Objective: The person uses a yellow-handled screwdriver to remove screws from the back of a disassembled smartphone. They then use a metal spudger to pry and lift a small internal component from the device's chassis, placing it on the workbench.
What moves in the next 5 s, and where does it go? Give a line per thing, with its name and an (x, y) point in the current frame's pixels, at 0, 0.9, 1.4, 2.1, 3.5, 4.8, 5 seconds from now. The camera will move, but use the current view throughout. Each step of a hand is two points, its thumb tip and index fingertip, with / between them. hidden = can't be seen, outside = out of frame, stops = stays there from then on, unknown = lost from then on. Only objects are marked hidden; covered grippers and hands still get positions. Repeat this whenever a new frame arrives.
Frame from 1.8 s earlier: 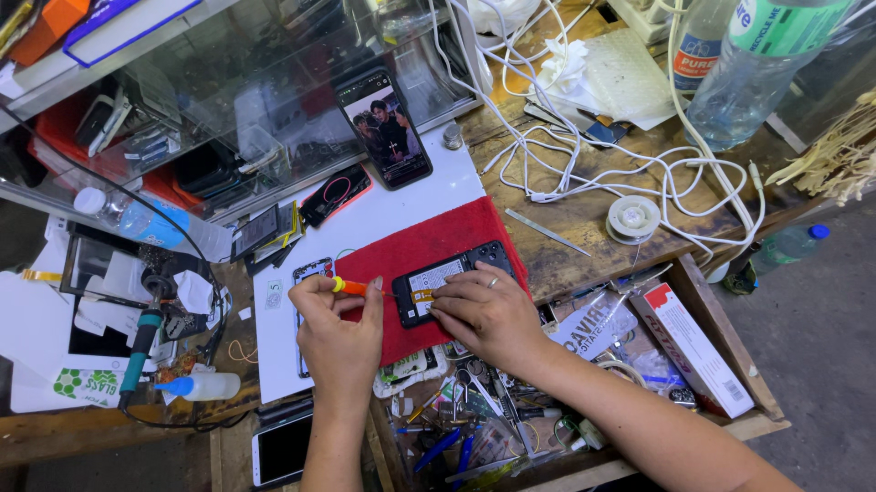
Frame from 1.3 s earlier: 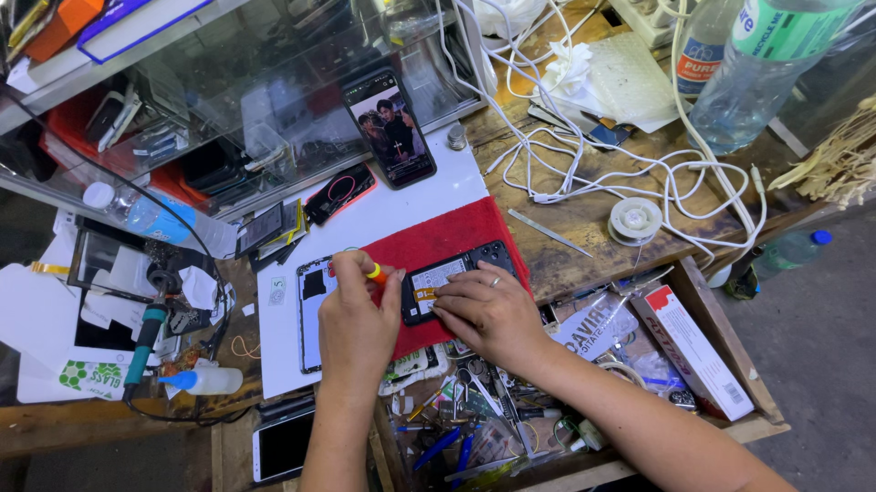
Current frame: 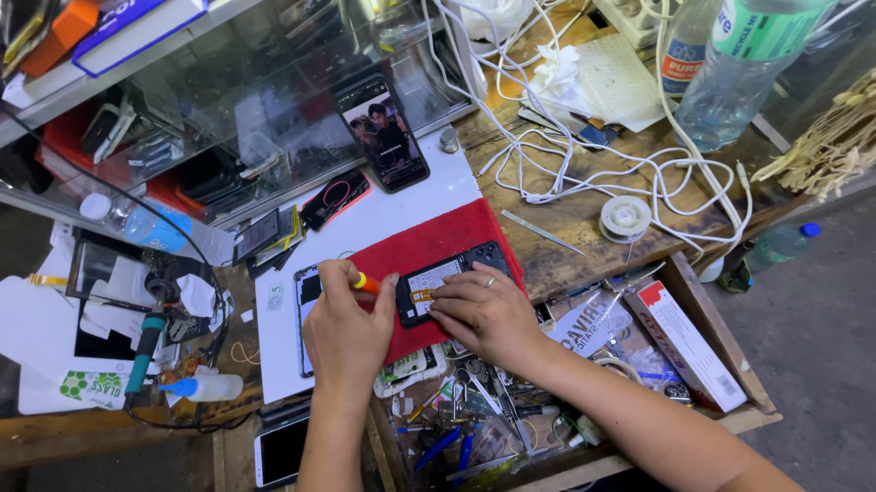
yellow and orange screwdriver: (365, 283) (366, 269) (354, 279) (351, 283) (344, 263) (362, 261) (369, 265)
left hand: (389, 284)/(351, 280) (378, 277)/(355, 257) (374, 283)/(343, 275) (371, 284)/(341, 274) (366, 266)/(324, 258) (377, 273)/(343, 257) (382, 277)/(349, 259)
right hand: (438, 319)/(435, 306) (407, 254)/(406, 248) (399, 242)/(398, 241) (412, 258)/(387, 259) (407, 259)/(392, 254) (409, 273)/(407, 271) (410, 273)/(409, 271)

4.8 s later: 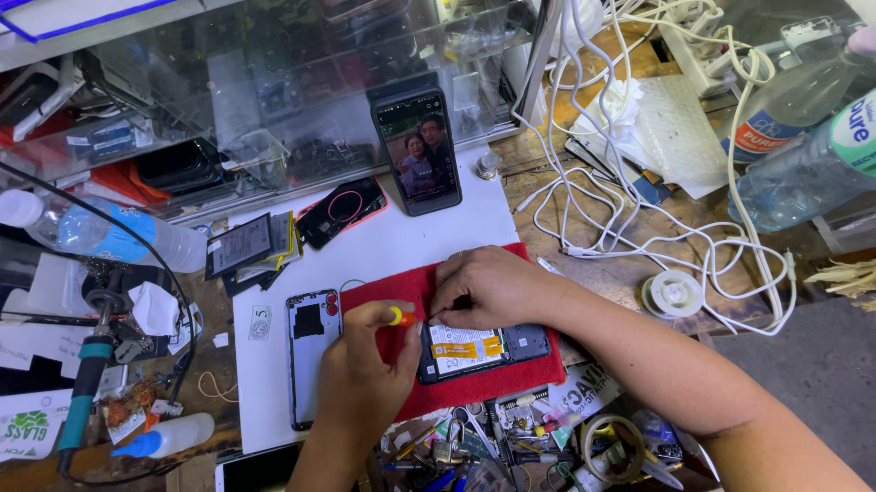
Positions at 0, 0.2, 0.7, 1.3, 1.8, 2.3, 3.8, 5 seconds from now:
left hand: (416, 330)/(382, 314) (417, 329)/(385, 312) (422, 325)/(386, 316) (411, 327)/(374, 314) (414, 332)/(386, 317) (423, 326)/(398, 310) (425, 325)/(401, 312) (415, 316)/(384, 313)

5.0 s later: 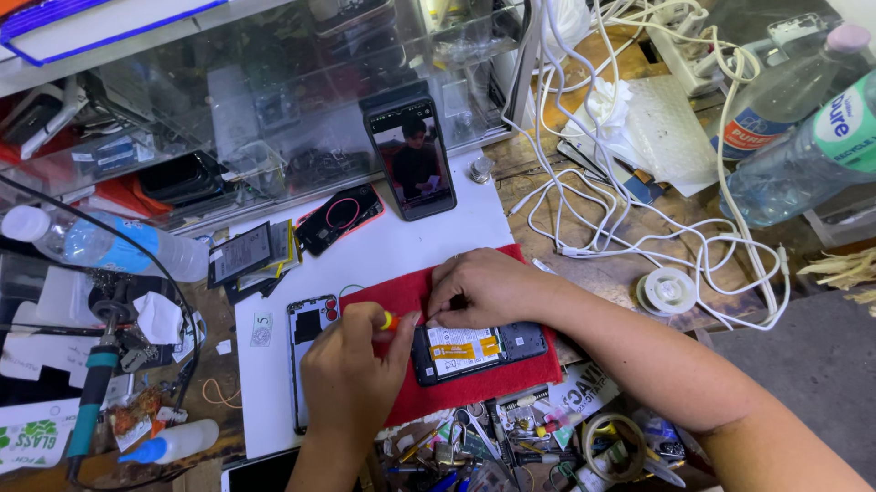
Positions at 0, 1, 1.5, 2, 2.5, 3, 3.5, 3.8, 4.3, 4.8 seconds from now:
left hand: (411, 319)/(380, 316) (414, 325)/(385, 308) (405, 313)/(355, 305) (401, 322)/(355, 314) (400, 322)/(356, 315) (406, 328)/(379, 314) (407, 329)/(376, 316) (414, 333)/(384, 320) stops
right hand: (442, 325)/(438, 320) (441, 324)/(435, 319) (443, 335)/(426, 319) (434, 313)/(426, 306) (440, 327)/(429, 318) stops

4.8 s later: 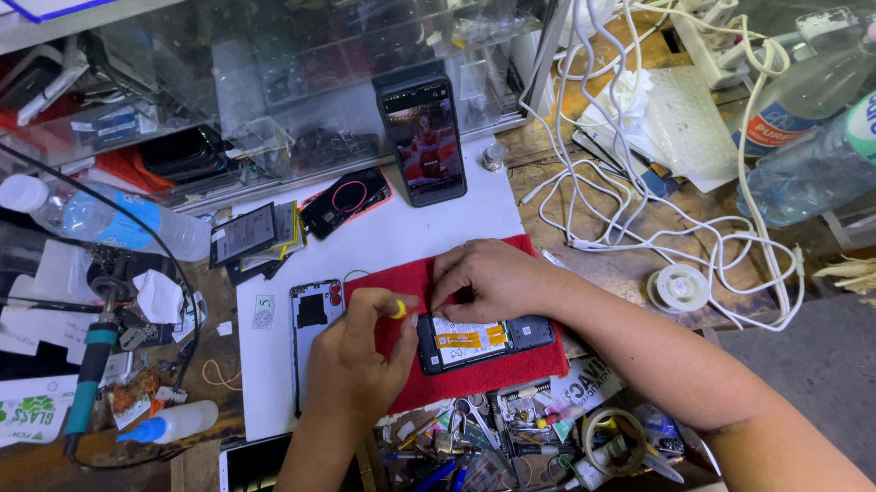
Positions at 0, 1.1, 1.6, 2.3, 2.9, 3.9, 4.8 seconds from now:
yellow and orange screwdriver: (401, 309) (393, 307) (375, 302) (402, 333) (434, 352) (425, 357) (448, 346)
left hand: (414, 318)/(389, 305) (415, 320)/(375, 301) (401, 304)/(353, 296) (409, 344)/(400, 306) (442, 369)/(420, 344) (436, 367)/(419, 357) (452, 372)/(432, 364)
right hand: (448, 319)/(438, 311) (449, 330)/(419, 317) (447, 325)/(419, 312) (440, 307)/(434, 300) (442, 326)/(439, 311) (443, 330)/(445, 312) (438, 326)/(452, 312)

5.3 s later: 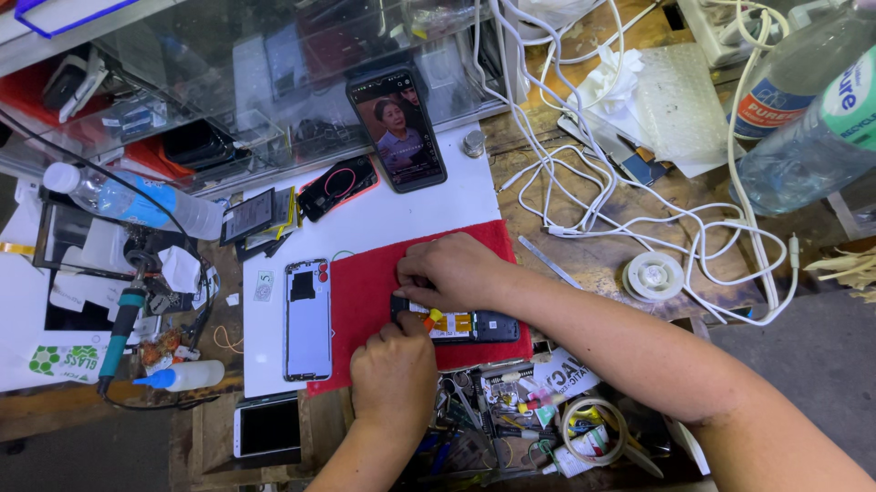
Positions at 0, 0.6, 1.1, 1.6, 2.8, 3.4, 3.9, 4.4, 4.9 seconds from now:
yellow and orange screwdriver: (430, 321) (400, 338) (417, 335) (422, 337) (317, 326) (293, 378) (348, 419) (499, 426) (518, 437)
small black internal cover plate: (400, 306) (400, 306) (400, 306) (402, 305) (371, 293) (374, 277) stops
left hand: (408, 340)/(403, 334) (408, 351)/(394, 324) (411, 353)/(401, 342) (409, 342)/(395, 316) (339, 319)/(341, 312) (324, 365)/(338, 364) (369, 423)/(367, 410) (478, 446)/(471, 434) (472, 484)/(470, 472)
right hand: (401, 298)/(419, 286) (401, 297)/(416, 286) (400, 296)/(418, 285) (399, 291)/(415, 283) (396, 283)/(405, 280) (397, 285)/(402, 281) (432, 298)/(425, 274) (457, 336)/(449, 272) (460, 338)/(456, 275)

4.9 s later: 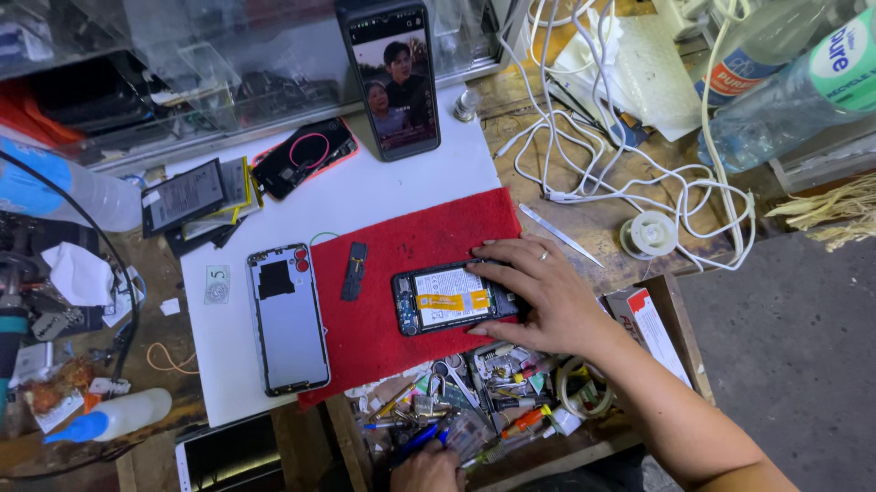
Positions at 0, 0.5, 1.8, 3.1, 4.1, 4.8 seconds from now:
left hand: (457, 477)/(452, 465) (458, 464)/(459, 453) (387, 381)/(389, 369) (386, 384)/(387, 372) (379, 379)/(396, 383) (372, 375)/(395, 380)

